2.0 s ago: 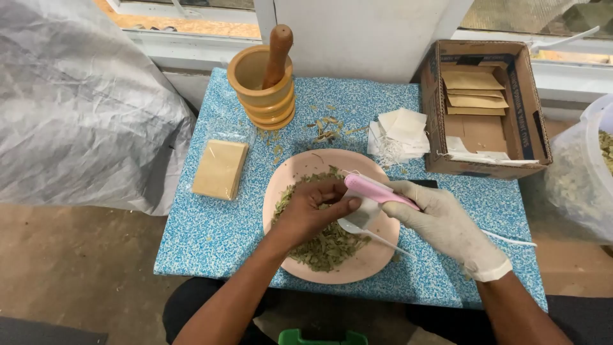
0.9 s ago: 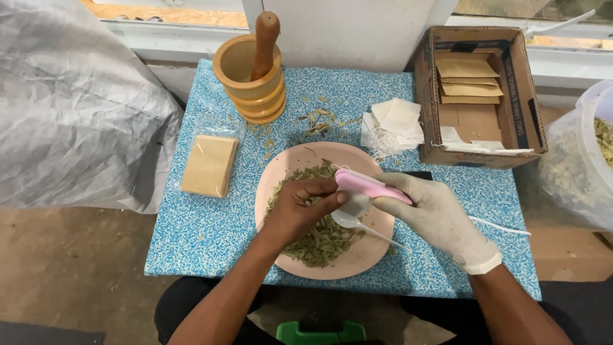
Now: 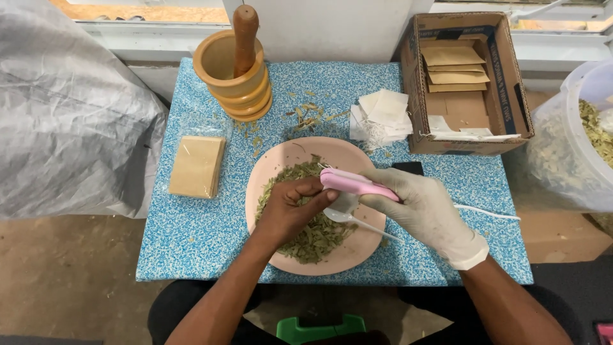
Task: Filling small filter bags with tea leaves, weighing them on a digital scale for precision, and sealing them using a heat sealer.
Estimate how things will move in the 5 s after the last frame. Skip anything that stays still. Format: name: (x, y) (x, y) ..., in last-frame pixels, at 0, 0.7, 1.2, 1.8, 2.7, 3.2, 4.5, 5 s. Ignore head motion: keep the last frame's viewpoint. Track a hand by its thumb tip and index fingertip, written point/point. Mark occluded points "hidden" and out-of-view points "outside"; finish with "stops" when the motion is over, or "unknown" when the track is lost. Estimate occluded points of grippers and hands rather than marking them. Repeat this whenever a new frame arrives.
pink heat sealer: (375, 190) (405, 194) (481, 200) (477, 198) (482, 203) stops
white filter bag: (343, 200) (338, 191) (331, 182) (332, 184) (345, 199) (346, 195) (436, 115) (435, 120)
left hand: (338, 193)/(342, 192) (330, 194)/(339, 187) (321, 185)/(298, 208) (322, 189)/(327, 187) (335, 208)/(341, 208) (332, 200)/(341, 195) (315, 186)/(330, 176) (313, 185)/(328, 176)
right hand: (360, 197)/(361, 168) (387, 204)/(378, 175) (468, 208)/(479, 180) (461, 211)/(476, 182) (341, 204)/(325, 174) (354, 199)/(341, 179) (436, 115)/(432, 106) (434, 117)/(427, 111)

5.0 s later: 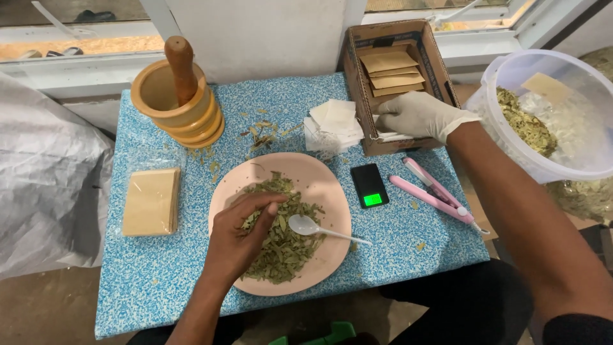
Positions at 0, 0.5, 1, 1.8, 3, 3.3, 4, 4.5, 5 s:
left hand: (270, 204)/(285, 192) (268, 203)/(284, 192) (267, 202)/(283, 191) (267, 202)/(283, 191) (267, 204)/(283, 192) (268, 205)/(284, 193) (263, 206)/(280, 195) (262, 202)/(276, 192) (226, 191)/(236, 183)
right hand: (380, 119)/(373, 114) (367, 129)/(368, 134) (382, 122)/(381, 125) (389, 128)/(388, 126) (391, 132)/(393, 129) (375, 133)/(379, 135) (382, 157)/(379, 132) (372, 156)/(376, 119) (376, 121)/(362, 115)

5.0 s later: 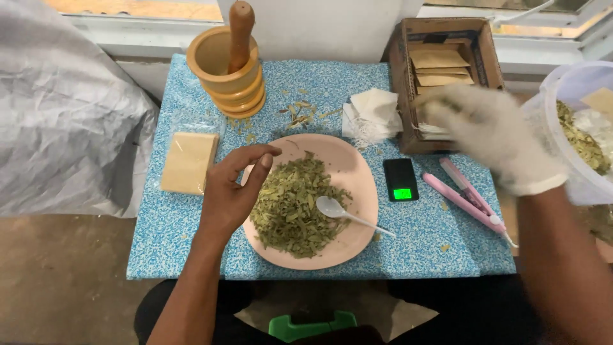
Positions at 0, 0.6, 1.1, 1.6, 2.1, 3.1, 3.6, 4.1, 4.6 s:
white filter bag: hidden hidden (383, 105) (343, 153) (325, 197) (330, 204) (327, 200) (258, 168) (264, 180)
left hand: (269, 158)/(279, 152) (263, 157)/(273, 149) (267, 159)/(276, 150) (315, 196)/(300, 138) (323, 186)/(323, 180) (322, 199)/(341, 192) (336, 214)/(336, 181) (269, 177)/(265, 152) (274, 184)/(270, 160)
right hand: (427, 111)/(413, 103) (384, 121)/(381, 104) (386, 119)/(388, 112) (349, 163)/(347, 153) (329, 192)/(338, 179) (346, 208)/(329, 196) (344, 208)/(327, 199) (349, 210)/(355, 205) (376, 198)/(381, 213)

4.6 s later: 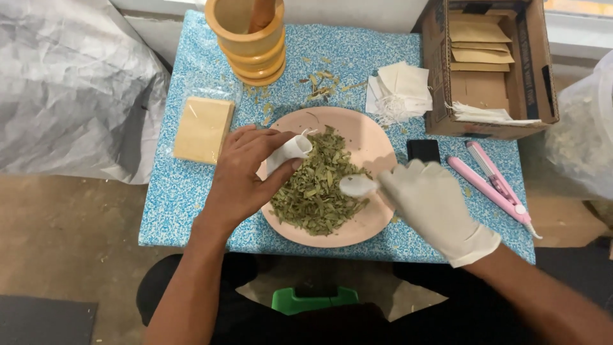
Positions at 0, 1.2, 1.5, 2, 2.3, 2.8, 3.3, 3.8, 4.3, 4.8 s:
white filter bag: (287, 154) (305, 171) (311, 176) (326, 186) (328, 186) (332, 180) (328, 167) (318, 160) stops
white plastic spoon: (375, 186) (377, 189) (390, 179) (395, 163) (384, 166) (359, 170) (393, 140) (394, 159) (383, 158) (388, 163)
left hand: (297, 159)/(295, 132) (317, 181)/(317, 153) (321, 182)/(325, 155) (337, 200)/(340, 167) (339, 199)/(344, 165) (340, 193)/(344, 157) (336, 181)/(331, 148) (328, 173)/(319, 133) (325, 175)/(317, 136) (327, 172)/(323, 137)
right hand: (400, 180)/(405, 195) (382, 191)/(379, 186) (390, 179)/(386, 178) (401, 170)/(391, 158) (390, 168)/(383, 160) (406, 136)/(395, 167) (435, 137)/(434, 151) (413, 141)/(414, 159) (381, 159)/(384, 160) (390, 165)/(389, 166)

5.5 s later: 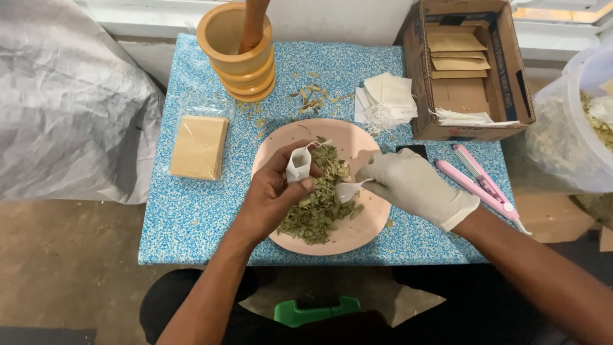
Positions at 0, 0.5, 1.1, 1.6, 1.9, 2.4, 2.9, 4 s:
white filter bag: (299, 167) (303, 178) (306, 183) (322, 189) (328, 192) (325, 191) (324, 190) (284, 162)
white plastic spoon: (364, 182) (371, 177) (379, 166) (378, 168) (368, 169) (356, 166) (365, 166) (363, 184)
left hand: (310, 182)/(312, 143) (317, 186)/(322, 154) (319, 189)/(321, 171) (334, 202)/(331, 173) (337, 211)/(335, 173) (336, 205)/(334, 174) (337, 203)/(333, 177) (298, 170)/(294, 147)
right hand: (365, 184)/(368, 183) (373, 178)/(374, 178) (380, 165)/(377, 168) (383, 173)/(372, 162) (387, 147)/(392, 163) (405, 146)/(392, 173) (424, 159)/(397, 160) (363, 185)/(360, 182)

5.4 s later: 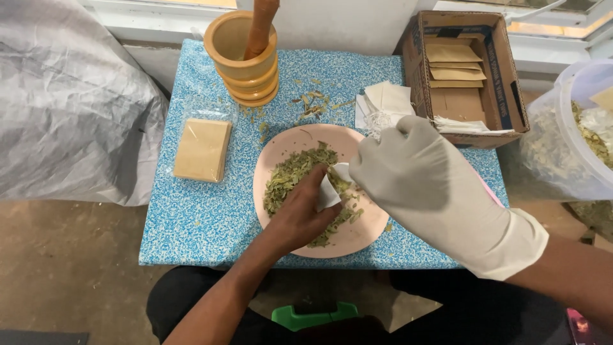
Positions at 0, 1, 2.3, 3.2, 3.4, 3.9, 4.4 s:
white filter bag: (328, 193) (321, 185) (327, 194) (331, 164) (353, 162) (346, 165) (343, 175)
white plastic spoon: (347, 171) (379, 180) (371, 206) stops
left hand: (343, 205)/(338, 179) (332, 192)/(327, 159) (339, 186)/(331, 180) (346, 188)/(325, 152) (340, 177)/(345, 157) (334, 174)/(333, 169) (330, 166)/(325, 163)
right hand: (402, 148)/(393, 183) (389, 181)/(386, 183) (323, 185)/(329, 170) (334, 177)/(343, 168) (361, 162)/(367, 152) (354, 177)/(353, 167) (354, 180)/(355, 175)

